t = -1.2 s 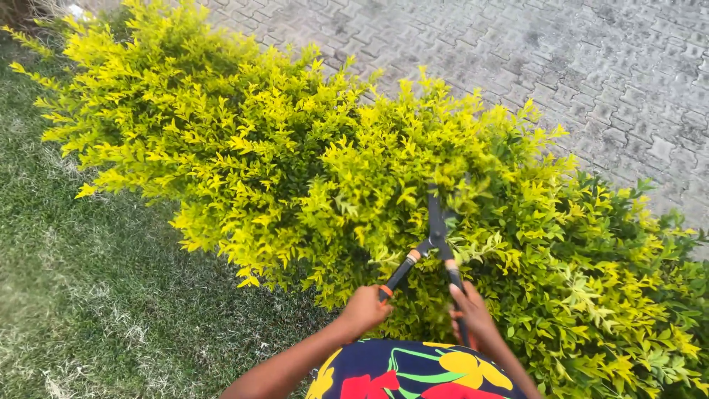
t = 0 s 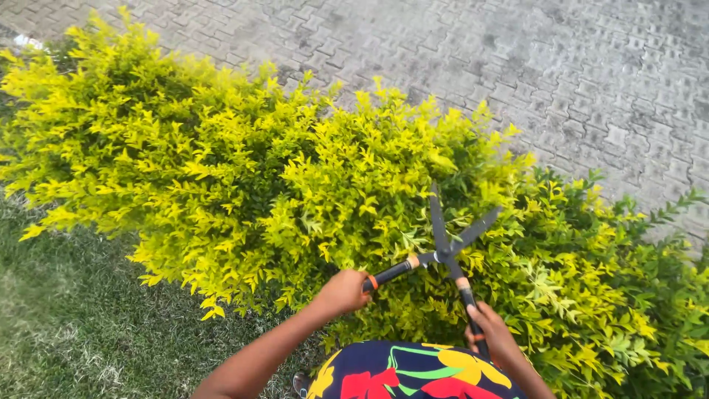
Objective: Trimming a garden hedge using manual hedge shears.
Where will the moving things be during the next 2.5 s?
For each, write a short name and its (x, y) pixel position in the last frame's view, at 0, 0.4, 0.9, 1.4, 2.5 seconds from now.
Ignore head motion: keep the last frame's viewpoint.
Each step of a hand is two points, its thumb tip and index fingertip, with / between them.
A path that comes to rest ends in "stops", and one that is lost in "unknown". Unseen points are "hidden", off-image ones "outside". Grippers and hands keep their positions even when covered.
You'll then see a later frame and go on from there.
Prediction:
black and orange hedge shears: (445, 255) (474, 235) (477, 224) (455, 218) (410, 202)
left hand: (365, 294)/(365, 287) (426, 298)/(425, 285) (423, 281)/(426, 272) (399, 286)/(397, 284) (360, 276)/(356, 270)
right hand: (472, 309)/(472, 317) (471, 278)/(472, 286) (471, 265)/(470, 274) (475, 271)/(474, 276) (442, 245)/(442, 252)

